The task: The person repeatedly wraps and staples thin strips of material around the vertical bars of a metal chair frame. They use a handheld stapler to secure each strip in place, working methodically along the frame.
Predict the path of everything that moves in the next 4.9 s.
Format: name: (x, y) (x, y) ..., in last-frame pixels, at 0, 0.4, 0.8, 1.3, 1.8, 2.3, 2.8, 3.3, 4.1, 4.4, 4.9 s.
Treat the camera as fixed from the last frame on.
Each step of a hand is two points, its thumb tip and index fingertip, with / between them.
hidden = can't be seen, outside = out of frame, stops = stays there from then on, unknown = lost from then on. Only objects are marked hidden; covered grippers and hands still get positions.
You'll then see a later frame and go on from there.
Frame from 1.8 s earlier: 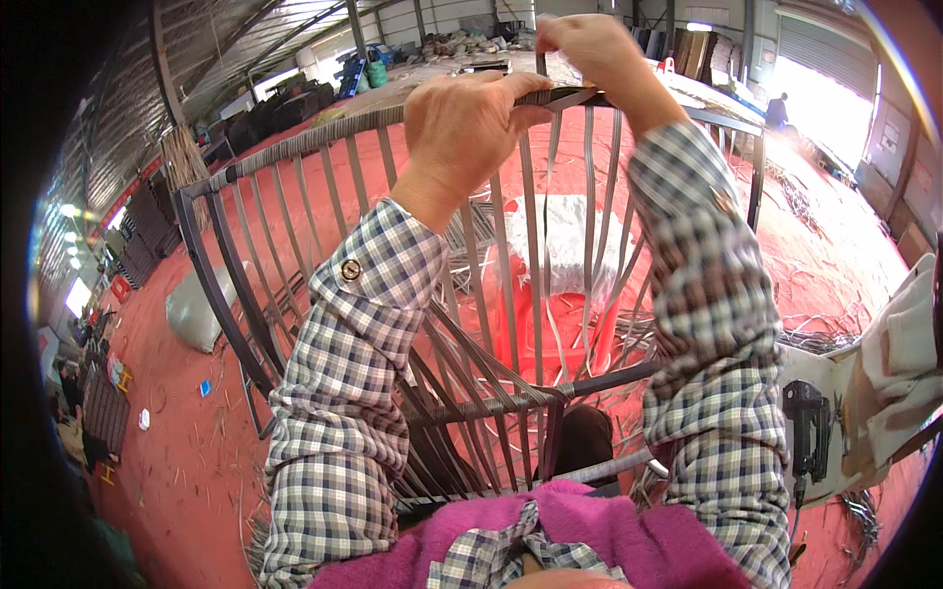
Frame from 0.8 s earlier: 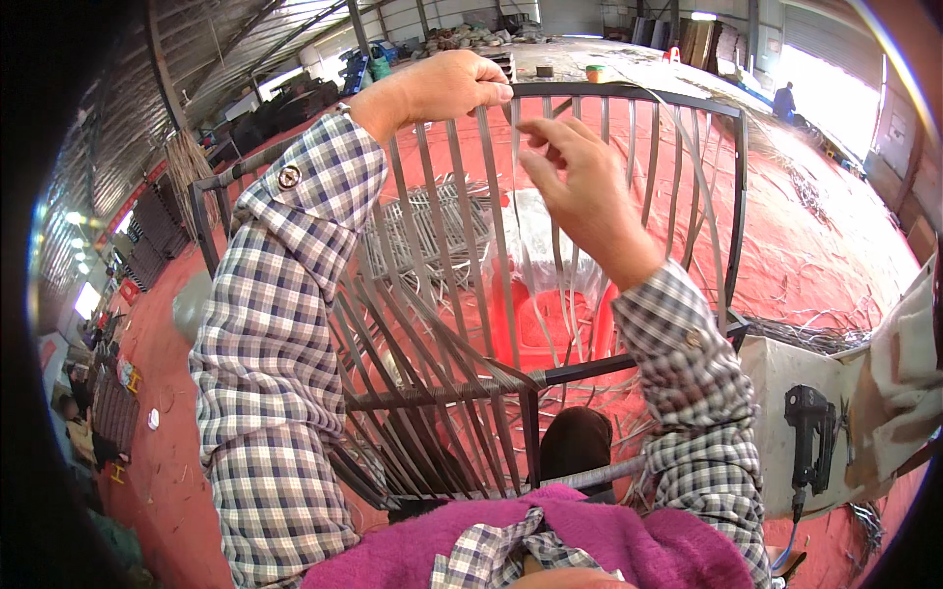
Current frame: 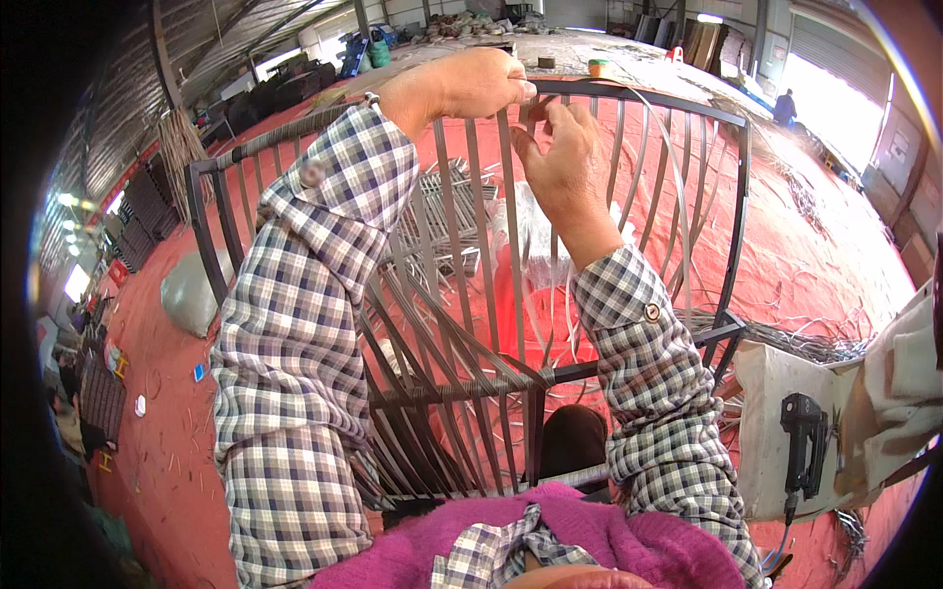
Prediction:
black metal chair frame with woven strips: (479, 387) (479, 399) (472, 404) (462, 411) (454, 385) (483, 388) (481, 383) (469, 354) (463, 298) (463, 298) (494, 394)
long gray plastic rattan strip: (678, 184) (681, 173) (669, 198) (570, 110) (617, 232) (704, 196) (654, 170) (512, 337) (553, 438) (558, 483) (547, 458)
left hand: (530, 94)/(513, 95) (513, 89)/(507, 76) (527, 103)/(515, 53) (541, 92)/(538, 62) (497, 99)/(492, 82) (536, 98)/(527, 84) (524, 105)/(513, 91) (475, 183)/(466, 155) (544, 408)/(539, 400) (543, 463)/(544, 460) (552, 528)/(558, 499)
right hand: (517, 132)/(536, 123) (580, 50)/(535, 74) (564, 98)/(521, 115) (501, 57)/(523, 58) (708, 416)/(694, 431) (648, 414)/(633, 411) (515, 137)/(530, 113) (544, 464)/(534, 472) (577, 510)/(570, 501) (562, 516)/(559, 502) (553, 523)/(542, 534)

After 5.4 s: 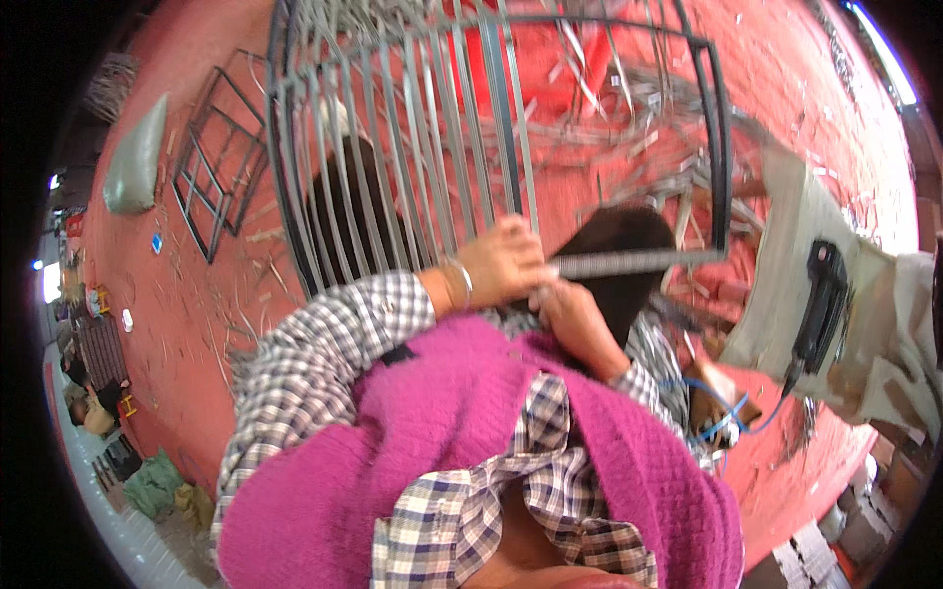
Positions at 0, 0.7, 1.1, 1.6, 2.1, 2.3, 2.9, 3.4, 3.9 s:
black metal chair frame with woven strips: (449, 29) (460, 49) (462, 59) (467, 66) stops
long gray plastic rattan strip: (526, 162) (521, 141) (526, 141) (529, 143) (525, 130) (522, 124) (527, 129) (524, 132) (529, 140)
left hand: (535, 283)/(549, 273) (512, 14)/(498, 20) (521, 24)/(502, 34) (511, 26)/(493, 35) (529, 35)/(512, 42) (524, 32)/(508, 45) (532, 42)/(525, 37) (530, 34)/(516, 45) (537, 45)/(531, 28)
right hand: (546, 294)/(539, 306) (581, 243)/(580, 241) (581, 229)/(579, 226) (513, 46)/(504, 41) (542, 50)/(536, 66) (540, 16)/(533, 43) (584, 17)/(576, 22) (554, 50)/(541, 68) (510, 19)/(522, 32)

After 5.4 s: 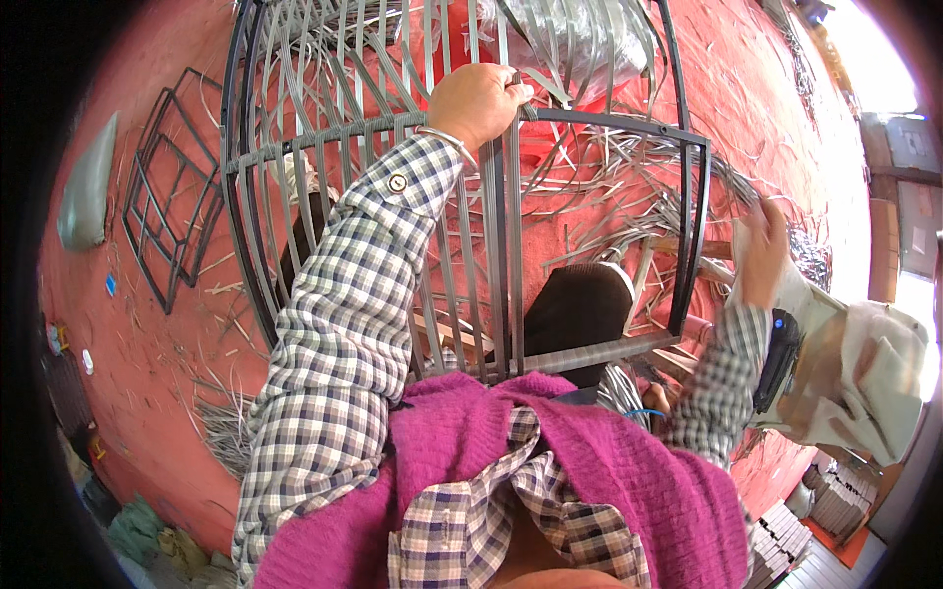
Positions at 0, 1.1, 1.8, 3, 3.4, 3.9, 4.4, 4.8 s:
black metal chair frame with woven strips: (457, 118) (453, 112) (457, 110) (460, 106) (449, 113) (486, 160) (498, 304) (491, 298)
long gray plastic rattan strip: (513, 236) (503, 229) (500, 224) (502, 226) (503, 233) (592, 297) (629, 415) (629, 415)
gray plastic rattan strip: (557, 81) (557, 81) (557, 81) (557, 81) (557, 81) (557, 81) (557, 81) outside
black pneumatic stapler: (778, 358) (642, 174) (595, 154) (577, 139) (783, 331) (785, 367) stops
left hand: (530, 89)/(507, 96) (522, 90)/(505, 95) (529, 89)/(515, 93) (531, 81)/(511, 90) (532, 90)/(492, 109) (582, 163)/(538, 138) unknown
right hand: (754, 216)/(757, 203) (656, 207)/(651, 205) (605, 162)/(609, 169) (605, 155)/(613, 167) (775, 312)/(777, 316) (759, 237)/(779, 216) (651, 247)/(646, 223) unknown

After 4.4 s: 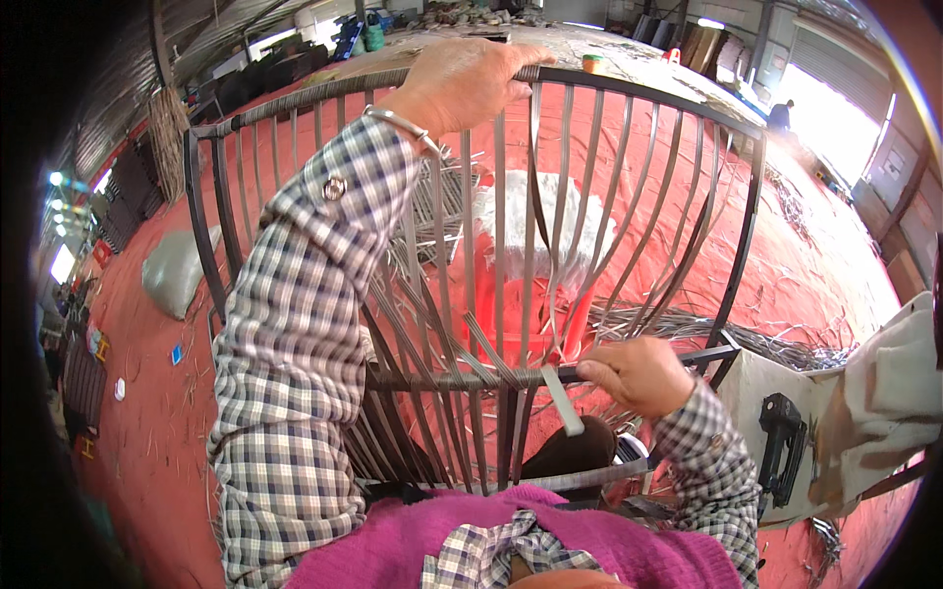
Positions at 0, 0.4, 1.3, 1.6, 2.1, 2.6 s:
gray plastic rattan strip: (539, 221) (565, 182) (588, 210) (598, 124) (591, 209) (615, 135)
left hand: (523, 88)/(533, 52) (539, 90)/(545, 58) (572, 91)/(559, 62) (572, 92)/(556, 62) (565, 88)/(560, 63) (584, 102)/(592, 61)
right hand: (580, 356)/(585, 348) (545, 127)/(527, 147) (576, 142)/(579, 110) (541, 118)/(549, 91) (603, 74)/(564, 104) (566, 28)/(576, 47)

